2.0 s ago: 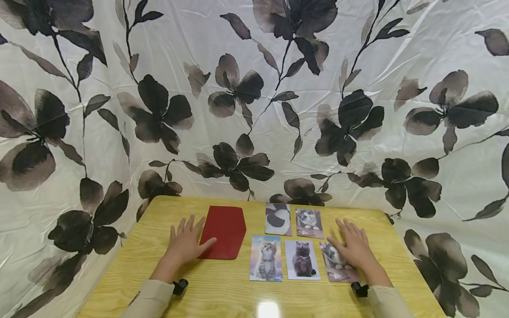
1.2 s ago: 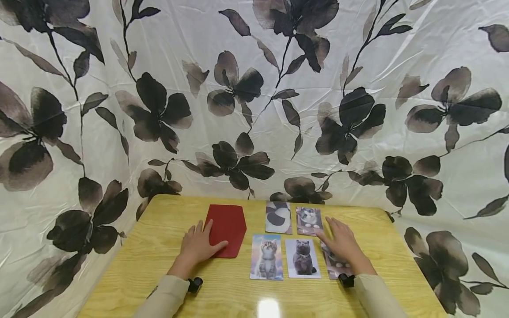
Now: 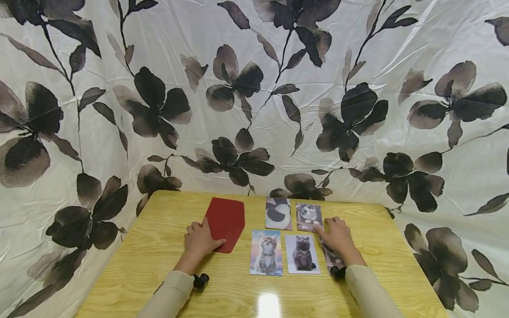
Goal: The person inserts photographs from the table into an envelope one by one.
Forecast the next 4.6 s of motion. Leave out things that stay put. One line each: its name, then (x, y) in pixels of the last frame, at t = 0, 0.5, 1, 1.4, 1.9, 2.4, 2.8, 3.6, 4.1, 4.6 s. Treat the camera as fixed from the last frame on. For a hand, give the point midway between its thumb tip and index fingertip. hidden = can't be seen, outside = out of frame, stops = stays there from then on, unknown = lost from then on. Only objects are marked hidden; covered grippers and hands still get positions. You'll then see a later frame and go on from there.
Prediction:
red envelope: (224, 224) (223, 224) (226, 221) (227, 220) (228, 219) (229, 219) (230, 219) (232, 219) stops
grey and white cat photo: (309, 218) (309, 218) (309, 218) (309, 218) (309, 217) (308, 218) (310, 216) (298, 207) (284, 209) (270, 212)
right hand: (312, 222) (311, 224) (309, 226) (309, 229) (309, 227) (312, 223) (314, 222) (303, 215) (289, 217) (274, 220)

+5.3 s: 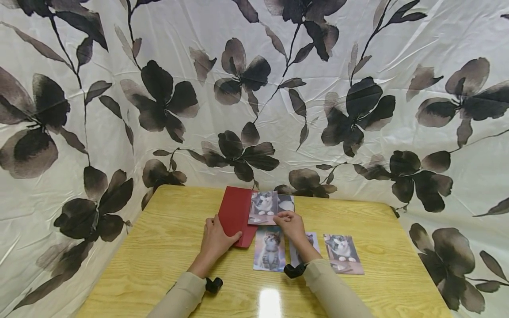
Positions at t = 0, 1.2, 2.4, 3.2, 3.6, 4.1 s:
grey and white cat photo: (263, 208) (257, 206) (253, 207) (250, 206) stops
right hand: (267, 216) (260, 212) (247, 213) (243, 212) stops

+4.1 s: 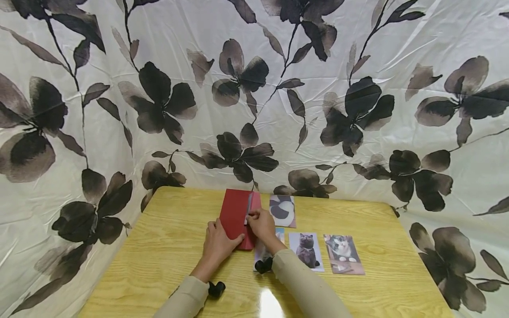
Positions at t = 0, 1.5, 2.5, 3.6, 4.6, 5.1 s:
right hand: (241, 214) (283, 214) (283, 220) (284, 217) (283, 216) (284, 213)

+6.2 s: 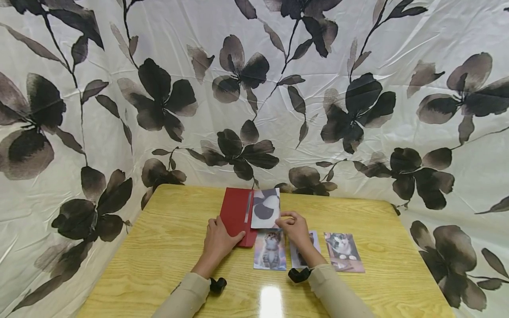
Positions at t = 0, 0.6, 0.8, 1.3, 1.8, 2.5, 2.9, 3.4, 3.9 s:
black and white patched photo: (266, 208) (263, 209) (262, 209) (261, 209) (261, 208) (259, 208) (257, 208) (256, 208) (253, 208)
right hand: (270, 217) (267, 217) (266, 217) (265, 217) (265, 217) (262, 216) (259, 216) (258, 214) (251, 214)

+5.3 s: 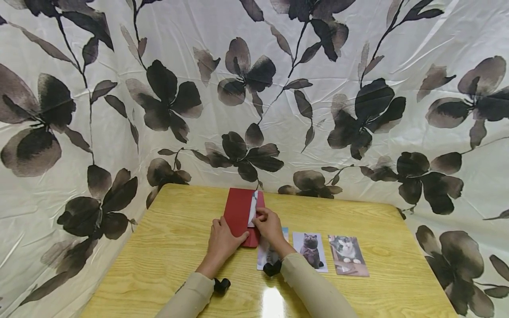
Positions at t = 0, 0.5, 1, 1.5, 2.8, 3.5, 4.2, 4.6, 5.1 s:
right hand: (247, 213) (245, 212) (244, 212) (245, 212) (277, 216) (304, 225) (333, 240) (344, 249) (346, 257)

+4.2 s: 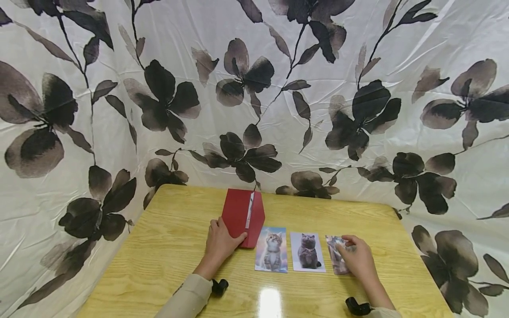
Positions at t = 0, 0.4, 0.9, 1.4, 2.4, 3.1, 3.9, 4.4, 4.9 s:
grey and white cat photo: (340, 254) (340, 254) (344, 255) (345, 254) (342, 259) (341, 237) (311, 223) (293, 216) (278, 213)
right hand: (331, 240) (341, 248) (344, 257) (344, 259) (349, 257) (347, 239) (317, 226) (300, 219) (284, 215)

